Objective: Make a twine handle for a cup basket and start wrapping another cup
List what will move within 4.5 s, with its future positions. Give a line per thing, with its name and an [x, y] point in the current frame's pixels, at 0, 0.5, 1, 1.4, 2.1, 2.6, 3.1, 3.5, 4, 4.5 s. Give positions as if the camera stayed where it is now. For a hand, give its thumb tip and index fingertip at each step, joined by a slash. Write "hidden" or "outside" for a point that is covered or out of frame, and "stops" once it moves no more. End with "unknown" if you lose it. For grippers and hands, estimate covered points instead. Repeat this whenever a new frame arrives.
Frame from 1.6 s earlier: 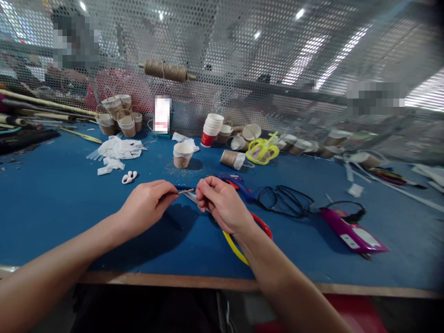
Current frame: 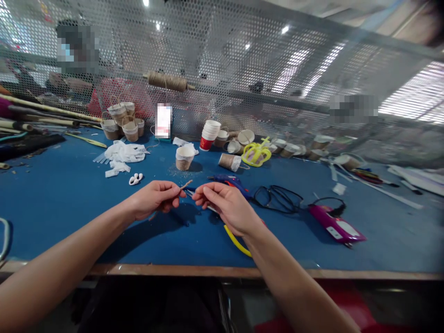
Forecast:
short piece of jute twine: [182, 188] [180, 182] [184, 187] [186, 193] [182, 186] [181, 184] [181, 183] [178, 183] [176, 185] [187, 197]
blue hot glue gun: [234, 182] [234, 182] [234, 182] [234, 182] [230, 181] [232, 173] [231, 170] [235, 183] [234, 183] [228, 182]
left hand: [185, 187]/[185, 197] [181, 185]/[180, 193] [186, 189]/[184, 199] [190, 195]/[184, 206] [182, 187]/[181, 197] [182, 190]/[176, 191] [184, 185]/[183, 191] [187, 187]/[178, 193] [188, 189]/[180, 198] [192, 202]/[194, 209]
right hand: [201, 187]/[196, 193] [226, 247]/[245, 266] [199, 196]/[197, 189] [188, 181]/[199, 198] [235, 188]/[236, 189] [239, 181]/[238, 177] [218, 184]/[215, 186] [218, 193]/[215, 192] [216, 191]/[212, 190] [214, 190]/[212, 192]

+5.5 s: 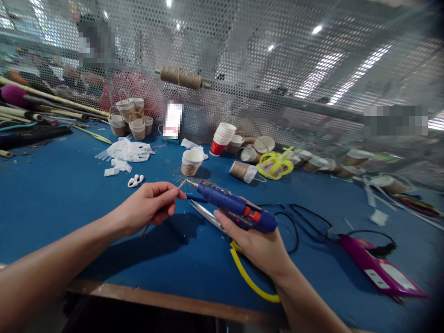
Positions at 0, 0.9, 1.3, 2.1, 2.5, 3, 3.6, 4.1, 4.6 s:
short piece of jute twine: [179, 188] [179, 188] [179, 187] [180, 188] [180, 188] [180, 188] [179, 189] [180, 188] [177, 178]
blue hot glue gun: [234, 204] [236, 205] [234, 205] [236, 204] [236, 204] [236, 204] [235, 205] [233, 199] [242, 179]
left hand: [183, 190]/[184, 199] [180, 190]/[184, 200] [181, 190]/[185, 200] [179, 190]/[180, 198] [182, 190]/[180, 199] [181, 189]/[181, 201] [184, 188]/[182, 200] [181, 186]/[182, 198] [180, 179]/[178, 187]
right hand: [216, 213]/[219, 214] [218, 212]/[222, 215] [217, 212]/[223, 218] [218, 211]/[223, 215] [219, 211]/[222, 215] [218, 212]/[222, 216] [218, 213]/[221, 217] [219, 208]/[217, 209] [233, 182]/[237, 190]

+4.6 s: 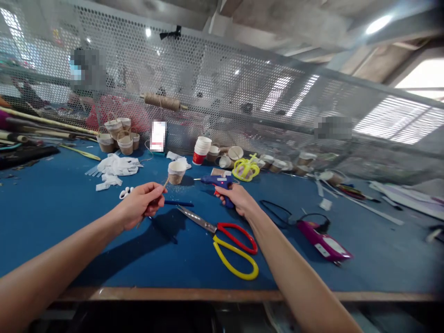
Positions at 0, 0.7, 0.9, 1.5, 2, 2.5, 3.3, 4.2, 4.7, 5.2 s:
short piece of jute twine: [164, 186] [172, 202] [173, 202] [173, 205] [173, 203] [173, 204] [172, 201] [172, 201] [173, 202] [168, 206]
blue hot glue gun: [220, 183] [219, 188] [219, 189] [218, 195] stops
left hand: [168, 186]/[166, 193] [169, 202]/[170, 207] [169, 203]/[169, 207] [169, 205]/[169, 210] [168, 205]/[169, 208] [169, 204]/[170, 206] [173, 203]/[169, 209] [173, 202]/[168, 209] [174, 204]/[170, 210] [175, 211]/[174, 215]
right hand: [213, 187]/[217, 193] [200, 186]/[204, 194] [193, 196]/[194, 200] [195, 199]/[194, 203] [206, 177]/[211, 188] [186, 204]/[193, 209] [189, 205]/[197, 212] [188, 209]/[189, 208] [189, 207]/[189, 212] [181, 216]/[172, 216]

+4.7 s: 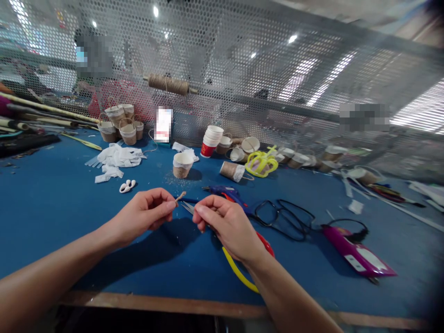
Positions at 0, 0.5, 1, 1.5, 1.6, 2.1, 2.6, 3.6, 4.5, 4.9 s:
short piece of jute twine: [177, 200] [170, 203] [167, 196] [173, 204] [173, 203] [176, 202] [180, 203] [175, 189] [176, 200] [176, 197]
left hand: [178, 202]/[173, 209] [179, 210]/[177, 215] [179, 202]/[171, 209] [188, 213]/[176, 222] [188, 212]/[177, 223] [186, 209]/[191, 218] [185, 207]/[186, 218] [181, 195]/[182, 201] [174, 202]/[176, 203] [172, 198]/[179, 202]
right hand: [195, 206]/[195, 212] [186, 217]/[176, 215] [185, 222]/[173, 221] [182, 218]/[180, 220] [184, 216]/[181, 222] [199, 210]/[199, 221] [198, 229]/[194, 216] [201, 175]/[197, 165] [206, 186]/[184, 193] [207, 186]/[185, 192]

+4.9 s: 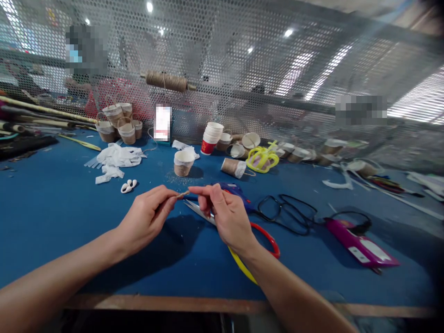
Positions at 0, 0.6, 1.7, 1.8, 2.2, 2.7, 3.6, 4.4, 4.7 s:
short piece of jute twine: [179, 196] [183, 205] [181, 200] [182, 199] [185, 211] [184, 206] [178, 197] stops
left hand: [175, 197]/[182, 201] [177, 205]/[184, 203] [174, 200]/[180, 200] [174, 200]/[179, 199] [174, 210]/[181, 208] [177, 208]/[181, 207] [182, 198]/[177, 204] stops

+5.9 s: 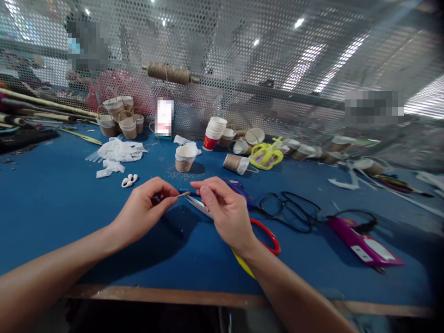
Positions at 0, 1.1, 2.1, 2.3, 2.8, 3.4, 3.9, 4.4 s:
left hand: [177, 196]/[176, 199] [179, 200]/[179, 202] [178, 198]/[173, 201] [179, 202]/[172, 202] [180, 196]/[178, 210] [185, 202]/[176, 207] [187, 197]/[178, 211] [183, 197]/[178, 207]
right hand: [201, 187]/[190, 187] [201, 189]/[188, 188] [198, 188]/[183, 196] [195, 189]/[181, 196] [199, 187]/[182, 190] [185, 202]/[180, 194] [191, 195]/[187, 195] [191, 195]/[185, 188]

